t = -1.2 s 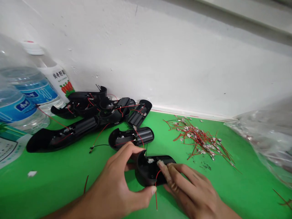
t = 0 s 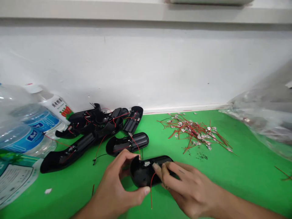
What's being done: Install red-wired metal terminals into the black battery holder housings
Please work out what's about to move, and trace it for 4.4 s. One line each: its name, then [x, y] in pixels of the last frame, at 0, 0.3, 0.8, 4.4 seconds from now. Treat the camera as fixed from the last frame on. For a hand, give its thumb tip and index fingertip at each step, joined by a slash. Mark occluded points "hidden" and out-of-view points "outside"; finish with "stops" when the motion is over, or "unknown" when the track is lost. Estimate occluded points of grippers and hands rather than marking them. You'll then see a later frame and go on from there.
black battery holder housing: [150, 171] [148, 169] [146, 165] [106, 169]
left hand: [143, 185]/[139, 163] [142, 180]/[135, 159] [141, 176]/[132, 155] [97, 151]/[97, 145]
right hand: [171, 177]/[155, 172] [161, 176]/[154, 167] [157, 176]/[154, 165] unknown

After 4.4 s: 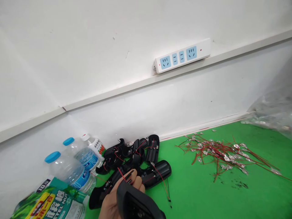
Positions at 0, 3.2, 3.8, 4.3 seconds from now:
black battery holder housing: [138, 203] [189, 215] [188, 212] outside

